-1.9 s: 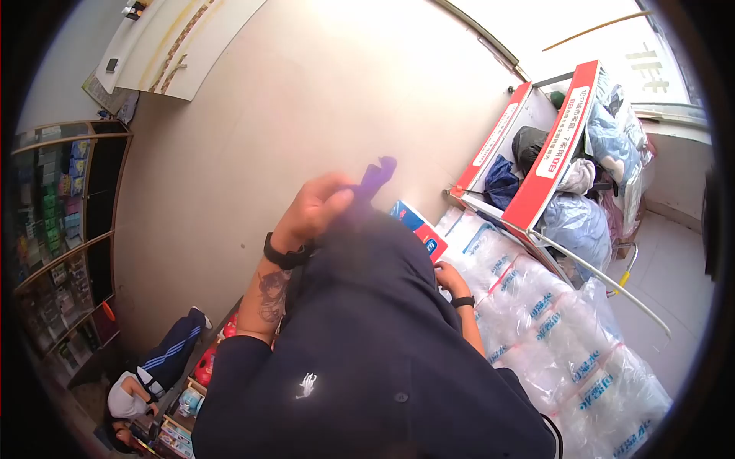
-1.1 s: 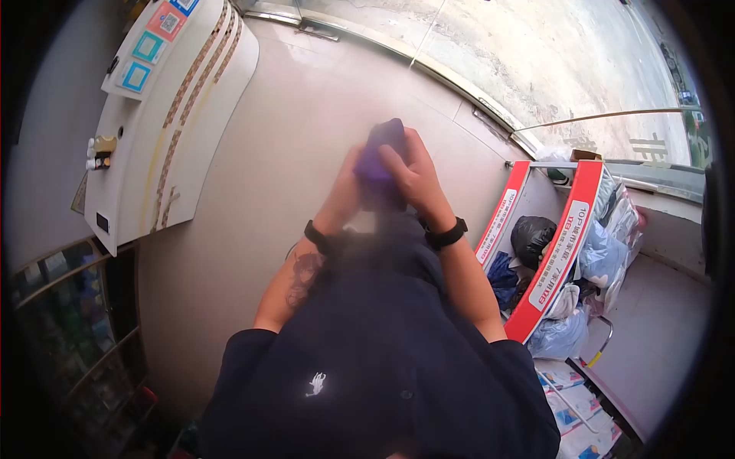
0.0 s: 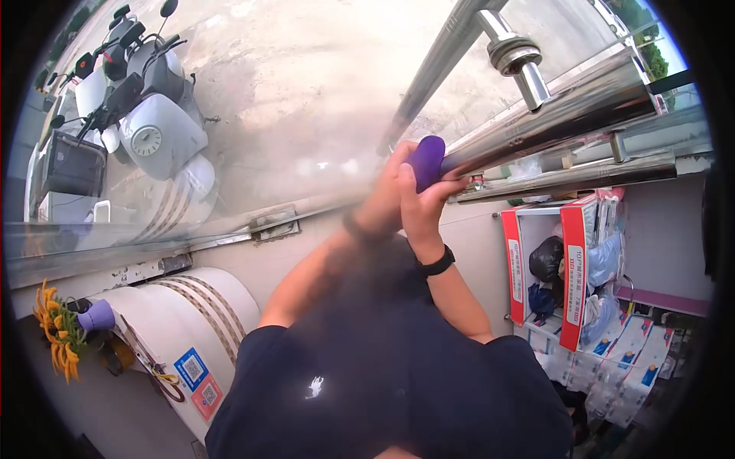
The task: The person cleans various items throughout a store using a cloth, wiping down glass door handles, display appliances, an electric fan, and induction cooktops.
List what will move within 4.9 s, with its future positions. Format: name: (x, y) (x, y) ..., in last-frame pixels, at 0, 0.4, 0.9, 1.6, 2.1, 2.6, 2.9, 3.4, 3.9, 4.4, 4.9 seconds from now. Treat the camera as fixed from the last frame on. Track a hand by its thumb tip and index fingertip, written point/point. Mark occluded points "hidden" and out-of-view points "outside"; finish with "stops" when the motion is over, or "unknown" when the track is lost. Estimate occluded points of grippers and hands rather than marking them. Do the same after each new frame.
purple cloth: (426, 161) (390, 86) (310, 22) outside outside outside outside outside outside outside (119, 2)
frameless glass door with steel handles: (293, 120) (249, 114) (170, 95) (193, 196) (210, 210) (210, 210) (210, 210) (210, 210) hidden hidden hidden
left hand: (444, 178)/(437, 159) (382, 87)/(385, 85) (306, 36)/(302, 37) outside outside outside outside outside outside outside (119, 8)/(120, 9)
right hand: (407, 166)/(454, 156) (375, 86)/(422, 77) (309, 22)/outside outside outside outside outside outside outside outside outside

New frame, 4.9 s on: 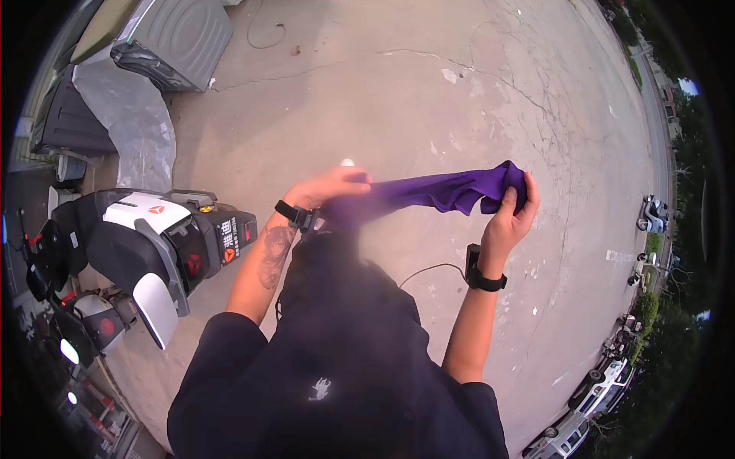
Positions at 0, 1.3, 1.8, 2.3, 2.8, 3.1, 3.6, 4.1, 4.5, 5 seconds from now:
purple cloth: (436, 192) outside outside outside hidden hidden hidden hidden hidden hidden
left hand: (368, 189)/(371, 188) outside outside unknown
right hand: (513, 189)/(526, 174) outside outside outside unknown

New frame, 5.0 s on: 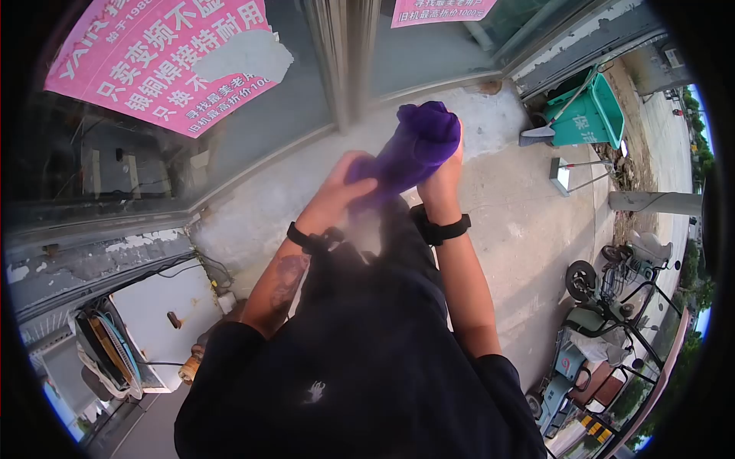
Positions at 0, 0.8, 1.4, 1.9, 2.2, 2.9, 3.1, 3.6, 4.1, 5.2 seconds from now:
purple cloth: (411, 149) outside outside outside outside outside outside outside (375, 96) (388, 106)
steel-framed glass door with torn pink poster: (201, 98) outside (184, 27) outside outside hidden hidden outside outside (291, 38)
left hand: (374, 180)/(373, 158) (328, 16)/(302, 8) (299, 19)/(287, 13) (295, 2)/(292, 1) (308, 10)/(303, 3) outside outside outside (395, 77)/(400, 109) (397, 56)/(411, 76)
right hand: (425, 124)/(433, 108) outside outside outside outside outside outside outside (410, 107)/(405, 124) (408, 192)/(419, 223)

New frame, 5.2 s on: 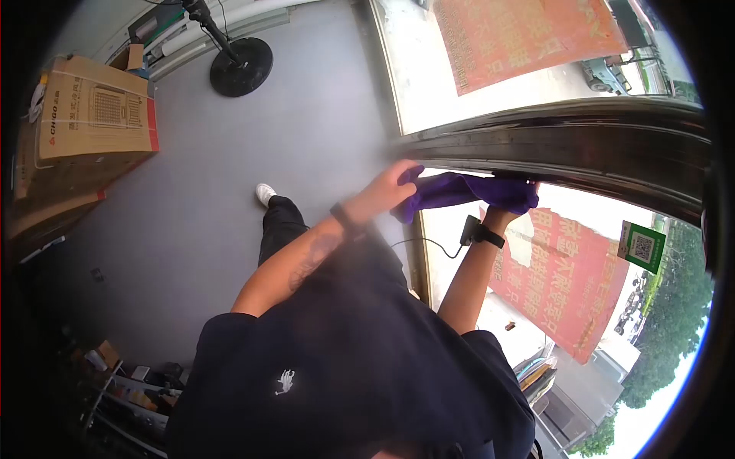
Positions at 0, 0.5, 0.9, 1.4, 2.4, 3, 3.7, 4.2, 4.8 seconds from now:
purple cloth: (462, 192) (203, 175) (102, 176) (49, 209) (40, 267) (35, 283) hidden hidden hidden
steel-framed glass door with torn pink poster: (563, 275) (295, 351) (295, 351) hidden hidden hidden hidden hidden hidden
left hand: (412, 189)/(419, 171) (152, 201)/(160, 188) (116, 220)/(119, 211) (63, 238)/(66, 229) (41, 279)/(42, 277) (40, 290)/(43, 291) unknown
right hand: (526, 180)/(535, 171) (237, 163)/(236, 135) (94, 165)/(92, 162) (41, 205)/(42, 201) (38, 258)/(39, 256) (29, 276)/(29, 275) unknown

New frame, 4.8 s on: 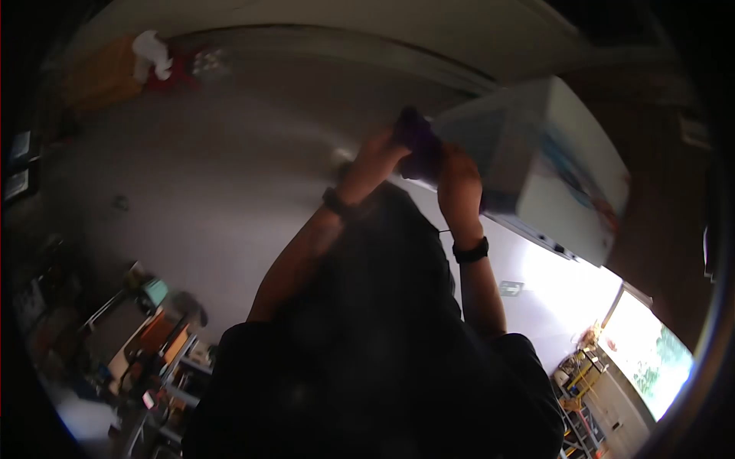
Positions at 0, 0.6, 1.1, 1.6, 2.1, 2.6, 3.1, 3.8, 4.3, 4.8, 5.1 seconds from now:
purple cloth: (420, 147) (121, 138) (74, 132) (51, 136) (37, 137) (28, 151) (25, 164) hidden hidden hidden hidden
left hand: (402, 144)/(408, 135) (126, 139)/(138, 122) (69, 140)/(73, 134) (54, 150)/(57, 142) (38, 144)/(40, 141) (27, 153)/(27, 153) (25, 165)/(25, 162) (20, 170)/(20, 169) unknown
right hand: (443, 162)/(441, 144) (112, 132)/(107, 132) (74, 128)/(76, 121) (45, 121)/(48, 121) (34, 125)/(35, 127) (27, 150)/(29, 149) (25, 165)/(24, 164) unknown

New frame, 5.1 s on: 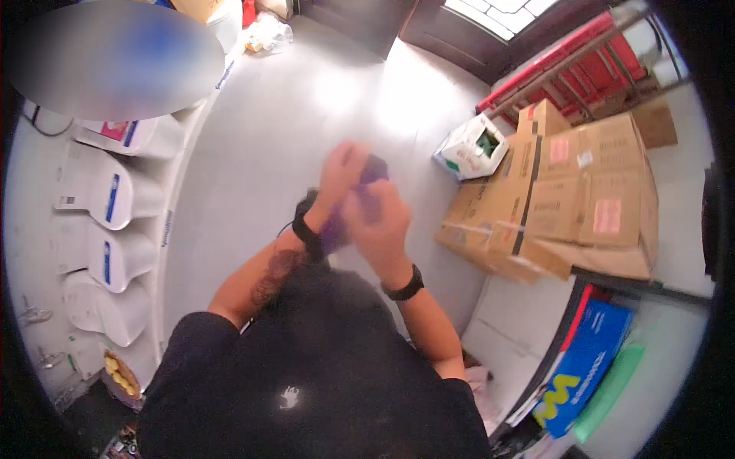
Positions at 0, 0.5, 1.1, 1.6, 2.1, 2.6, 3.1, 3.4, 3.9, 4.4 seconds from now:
purple cloth: (358, 197) outside outside outside outside outside outside outside outside outside
dark brown door with lever handle: (362, 23) (362, 23) outside outside outside (229, 68) (222, 68) (190, 57) outside outside
left hand: (366, 147)/(365, 161) outside outside outside outside outside outside outside outside outside
right hand: (350, 195)/(361, 192) outside outside outside outside outside outside outside outside outside

